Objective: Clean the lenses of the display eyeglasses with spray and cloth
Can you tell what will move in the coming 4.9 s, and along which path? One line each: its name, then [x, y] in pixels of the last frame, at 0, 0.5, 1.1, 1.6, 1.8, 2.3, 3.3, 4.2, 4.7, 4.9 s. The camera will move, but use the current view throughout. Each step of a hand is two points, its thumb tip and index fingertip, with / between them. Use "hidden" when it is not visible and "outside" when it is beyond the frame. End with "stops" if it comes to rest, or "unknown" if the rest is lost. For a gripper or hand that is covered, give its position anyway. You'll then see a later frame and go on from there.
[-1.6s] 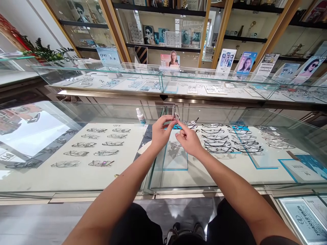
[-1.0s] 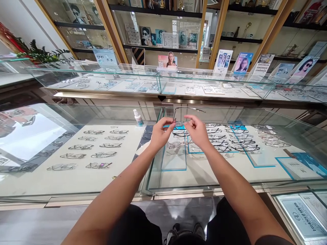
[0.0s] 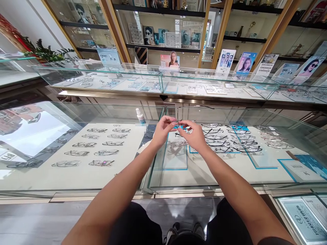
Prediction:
thin metal-framed eyeglasses: [180, 119] [189, 121] [190, 121] [181, 123] [179, 124] [179, 124] [191, 117] stops
small white spray bottle: [140, 116] [139, 116] [159, 119] [165, 128] [166, 128] [165, 128] [143, 112] [137, 121] stops
beige cleaning cloth: [144, 147] [144, 147] [144, 147] [144, 147] [144, 147] [144, 147] [144, 147] [144, 147] [155, 137] [158, 127]
left hand: [175, 123]/[172, 121] [146, 116]/[136, 111] [156, 110]/[162, 118] [165, 114]/[170, 132] [168, 115]/[170, 132] [167, 115]/[171, 132] [150, 113]/[150, 115] [154, 122]/[147, 121] [157, 135]/[157, 132] [158, 124]/[156, 124]
right hand: [179, 129]/[178, 124] [188, 119]/[185, 121] [188, 118]/[186, 121] [182, 123]/[182, 129] [180, 125]/[180, 131] [180, 125]/[179, 131] [190, 117]/[189, 120] stops

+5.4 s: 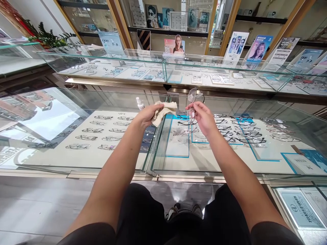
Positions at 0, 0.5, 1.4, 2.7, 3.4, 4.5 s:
thin metal-framed eyeglasses: [193, 104] [187, 107] [180, 113] [182, 114] [183, 114] [179, 115]
beige cleaning cloth: [164, 112] [169, 107] [173, 106] [176, 107] stops
left hand: [165, 106]/[165, 108] [161, 99]/[169, 101] [172, 108]/[174, 102] [176, 106]/[173, 109] [179, 107]/[176, 110] [174, 102]/[177, 110]
right hand: [193, 103]/[191, 108] [187, 108]/[186, 113] [181, 115]/[180, 120] [180, 114]/[179, 120] [181, 114]/[180, 120] [177, 115]/[176, 122]

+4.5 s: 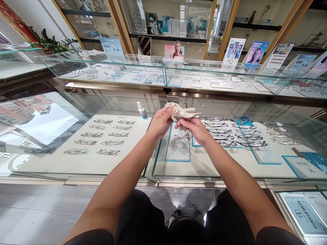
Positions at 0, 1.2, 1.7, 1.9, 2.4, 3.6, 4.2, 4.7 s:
thin metal-framed eyeglasses: [181, 120] [182, 120] [181, 119] [182, 118] [193, 109] [190, 111] stops
beige cleaning cloth: [180, 112] [180, 110] [179, 113] [178, 111] [184, 120] [187, 123] [187, 125] [182, 128]
left hand: [176, 107]/[178, 115] [180, 111]/[181, 109] [177, 107]/[179, 114] [176, 106]/[180, 108] [184, 114]/[186, 119] [191, 125]/[192, 120] [186, 117]/[191, 114] [184, 114]/[188, 114]
right hand: [179, 120]/[177, 126] [182, 119]/[180, 123] [178, 122]/[176, 125] [182, 119]/[181, 122] [191, 111]/[189, 112] [189, 113]/[187, 115] [189, 113]/[186, 114] [185, 115]/[184, 117]

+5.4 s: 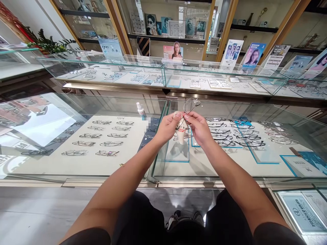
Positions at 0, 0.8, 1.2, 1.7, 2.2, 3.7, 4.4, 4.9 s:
thin metal-framed eyeglasses: [186, 111] [193, 112] [201, 108] [188, 112] [198, 108] [215, 99] [192, 106] [184, 118]
beige cleaning cloth: [180, 128] [186, 123] [183, 119] [183, 129] [179, 114] [179, 123] hidden hidden
left hand: [182, 114]/[187, 117] [181, 114]/[188, 116] [178, 111]/[185, 114] [186, 118]/[188, 122] [171, 106]/[179, 108] [177, 111]/[179, 120] [173, 113]/[164, 98] [185, 123]/[176, 106]
right hand: [185, 116]/[185, 117] [193, 110]/[194, 113] [200, 107]/[201, 109] [185, 116]/[186, 118] [196, 109]/[197, 112] [210, 103]/[209, 108] [198, 110]/[197, 115] [190, 119]/[191, 124]

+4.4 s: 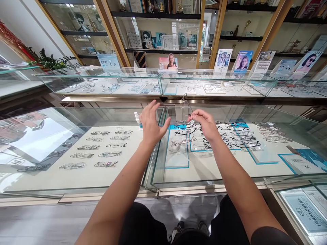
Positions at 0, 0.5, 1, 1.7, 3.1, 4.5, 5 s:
thin metal-framed eyeglasses: [186, 112] [180, 124] [173, 114] [172, 117] [180, 63] [177, 66] [179, 67]
left hand: [169, 120]/[160, 106] [181, 129]/[172, 113] [166, 116]/[153, 107] [167, 116]/[155, 108] [170, 75]/[151, 55] [169, 74]/[146, 58] [170, 75]/[151, 61]
right hand: [192, 116]/[192, 120] [185, 124]/[187, 129] [180, 123]/[188, 114] [182, 121]/[189, 118] [199, 73]/[205, 57] [195, 77]/[202, 61] [198, 75]/[206, 60]

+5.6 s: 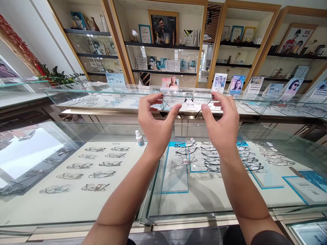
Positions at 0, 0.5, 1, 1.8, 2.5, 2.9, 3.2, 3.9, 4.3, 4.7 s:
thin metal-framed eyeglasses: [189, 99] [188, 98] [189, 97] [189, 98] [187, 98] [185, 95] [185, 95] [186, 95] [183, 96] [179, 96]
left hand: [180, 105]/[163, 96] [181, 106]/[164, 96] [179, 104]/[166, 94] [184, 108]/[164, 98] [180, 105]/[163, 96] [175, 102]/[162, 92] [174, 102]/[162, 92] [177, 105]/[161, 90] [178, 104]/[161, 92] [173, 102]/[149, 88]
right hand: [204, 106]/[209, 93] [203, 107]/[207, 94] [204, 106]/[210, 94] [205, 105]/[207, 91] [204, 105]/[207, 92] [204, 105]/[207, 91] [204, 105]/[206, 90] [203, 105]/[207, 91] [201, 106]/[205, 91] [209, 103]/[210, 86]

